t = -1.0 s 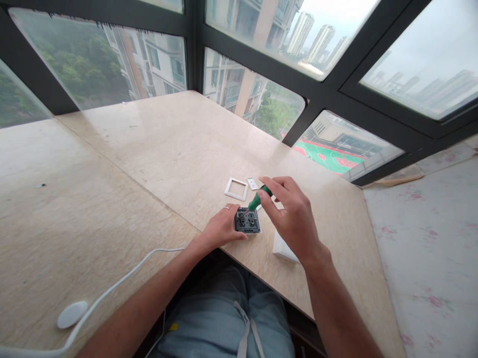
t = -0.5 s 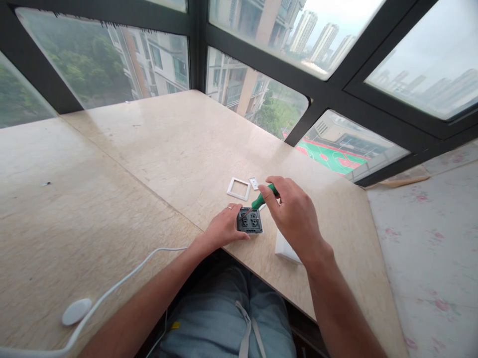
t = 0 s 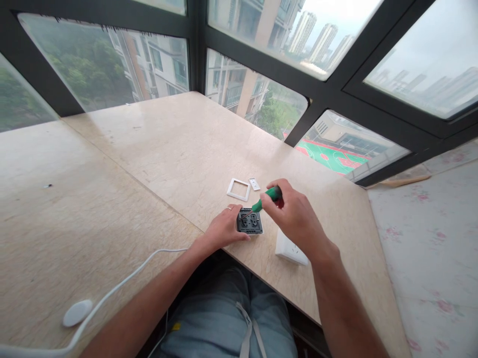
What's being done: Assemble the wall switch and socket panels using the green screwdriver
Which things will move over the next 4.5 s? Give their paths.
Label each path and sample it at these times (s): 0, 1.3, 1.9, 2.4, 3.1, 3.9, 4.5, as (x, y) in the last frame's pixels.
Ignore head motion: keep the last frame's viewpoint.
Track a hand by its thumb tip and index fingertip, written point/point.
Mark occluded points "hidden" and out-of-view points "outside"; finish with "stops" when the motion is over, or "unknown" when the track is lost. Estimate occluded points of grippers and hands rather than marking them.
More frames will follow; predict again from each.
green-handled screwdriver: (263, 202) (277, 204) stops
dark grey switch mechanism: (249, 221) (251, 222) (245, 212) (238, 212) (233, 204) (228, 197) (231, 201)
white switch back box: (256, 234) (259, 233) (262, 221) (268, 216) (261, 220) (248, 215) (243, 218)
left hand: (249, 238)/(247, 212) (252, 236)/(247, 203) (262, 221)/(262, 216) (243, 206)/(247, 208) (245, 207)/(240, 202) (240, 206)/(233, 199) (232, 212)/(232, 200)
right hand: (264, 197)/(264, 192) (283, 214)/(285, 206) (274, 212)/(267, 204) (279, 207)/(271, 206) (275, 217)/(263, 211) (259, 209)/(266, 200) (239, 187)/(234, 188)

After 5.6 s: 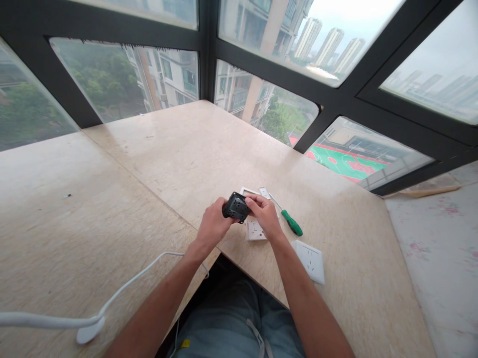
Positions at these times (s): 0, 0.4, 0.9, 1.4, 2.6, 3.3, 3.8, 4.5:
dark grey switch mechanism: (237, 207) (239, 207) (239, 205) (236, 204) (233, 204) (230, 203) (235, 199) (227, 209)
left hand: (238, 219)/(232, 210) (237, 217)/(236, 204) (234, 213)/(236, 198) (228, 212)/(232, 197) (230, 211)/(231, 196) (230, 209)/(228, 197) (237, 209)/(238, 193) (220, 215)/(232, 216)
right hand: (245, 199)/(243, 198) (249, 196)/(249, 198) (247, 196)/(249, 198) (245, 198)/(245, 195) (242, 199)/(242, 190) (238, 198)/(239, 193) (255, 207)/(256, 198) (257, 246)/(257, 228)

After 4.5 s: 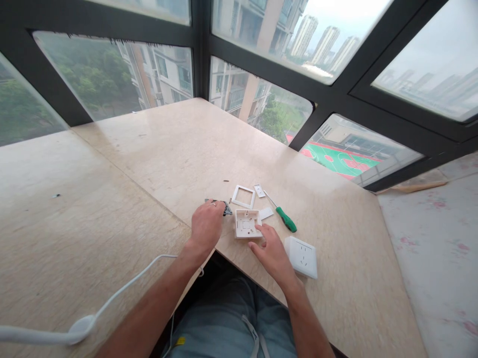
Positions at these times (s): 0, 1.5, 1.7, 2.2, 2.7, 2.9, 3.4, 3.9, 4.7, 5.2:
dark grey switch mechanism: (221, 207) (204, 196) stops
white switch back box: (248, 224) (234, 211) (231, 204) (228, 208) stops
white wall socket unit: (302, 257) (302, 257) (302, 257) (302, 257) (304, 256) (307, 256) (297, 255) (306, 257) (298, 251) (293, 251)
white switch cover frame: (243, 197) (233, 190) stops
left hand: (214, 213)/(226, 214) (233, 213)/(239, 206) (239, 218)/(246, 211) (286, 271)/(295, 251) (296, 271)/(295, 230) (299, 271)/(293, 230) (291, 270)/(287, 227) (297, 274)/(290, 228) (295, 262)/(288, 229) (294, 261)/(289, 231)
right hand: (251, 243)/(251, 225) (245, 209)/(239, 194) (257, 219)/(252, 203) (288, 222)/(291, 214) (303, 224)/(297, 219) (304, 251)/(302, 228) (301, 268)/(290, 245) (311, 273)/(298, 249) (309, 263)/(295, 244) (303, 262)/(289, 242)

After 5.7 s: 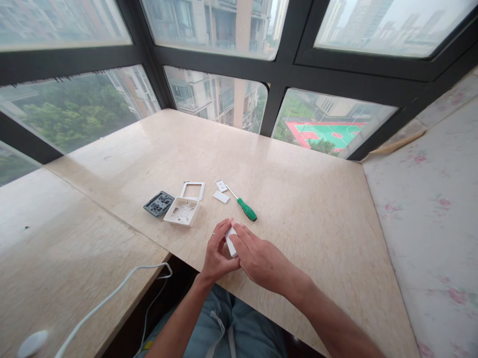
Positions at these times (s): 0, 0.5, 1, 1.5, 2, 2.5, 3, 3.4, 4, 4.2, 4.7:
white wall socket unit: (232, 243) (230, 236) (229, 235) (228, 233) (228, 234) (230, 237) (229, 236) stops
left hand: (242, 254)/(232, 222) (239, 248)/(226, 218) (242, 250)/(220, 214) (243, 247)/(225, 219) (240, 249)/(224, 220) (240, 253)/(229, 222) (241, 251)/(227, 222) stops
right hand: (240, 251)/(229, 236) (243, 251)/(231, 227) (246, 252)/(228, 231) (240, 249)/(227, 227) (243, 250)/(230, 224) (232, 255)/(228, 223) (236, 246)/(229, 223) (238, 244)/(228, 228) (238, 239)/(230, 233) stops

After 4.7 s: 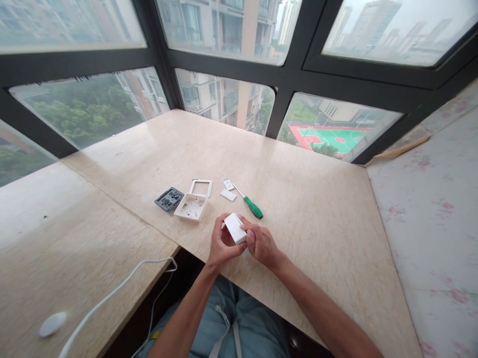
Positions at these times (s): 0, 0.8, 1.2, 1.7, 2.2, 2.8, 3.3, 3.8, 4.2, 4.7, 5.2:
white wall socket unit: (235, 229) (233, 228) (241, 232) (243, 237) (243, 237) (242, 238) (244, 241) (244, 242) (242, 238) (233, 241) (235, 241)
white socket cover frame: hidden hidden hidden hidden hidden hidden hidden hidden (261, 233) (230, 195) (191, 179)
left hand: (248, 243)/(232, 217) (247, 240)/(228, 215) (250, 253)/(236, 215) (253, 256)/(241, 219) (251, 255)/(240, 219) (247, 260)/(238, 222) (249, 262)/(240, 224) (251, 265)/(246, 224) (247, 259)/(239, 222) (224, 262)/(221, 224) (227, 260)/(225, 224)
right hand: (247, 234)/(239, 228) (260, 232)/(248, 228) (241, 255)/(240, 211) (249, 261)/(241, 218) (251, 258)/(243, 218) (247, 262)/(240, 219) (249, 262)/(243, 221) (253, 262)/(247, 223) (258, 254)/(258, 214) (223, 212)/(227, 178) (187, 191)/(186, 171)

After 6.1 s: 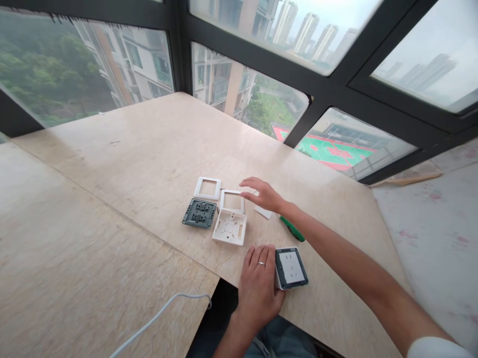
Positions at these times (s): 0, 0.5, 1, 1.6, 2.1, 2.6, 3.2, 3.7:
green-handled screwdriver: (287, 223) (286, 219) (386, 242) (396, 251) (426, 265) (389, 251) (397, 257) (386, 243)
white wall socket unit: (291, 268) (293, 265) (294, 262) (304, 249) stops
left hand: (282, 289)/(277, 247) (282, 283)/(280, 247) (298, 280)/(282, 242) (307, 263)/(293, 231) stops
right hand: (241, 193)/(238, 187) (287, 224)/(285, 216) (391, 252)/(390, 238) (391, 262)/(390, 247) (435, 247)/(437, 247) (405, 228)/(397, 251) (408, 232)/(397, 254) (385, 224)/(379, 223)

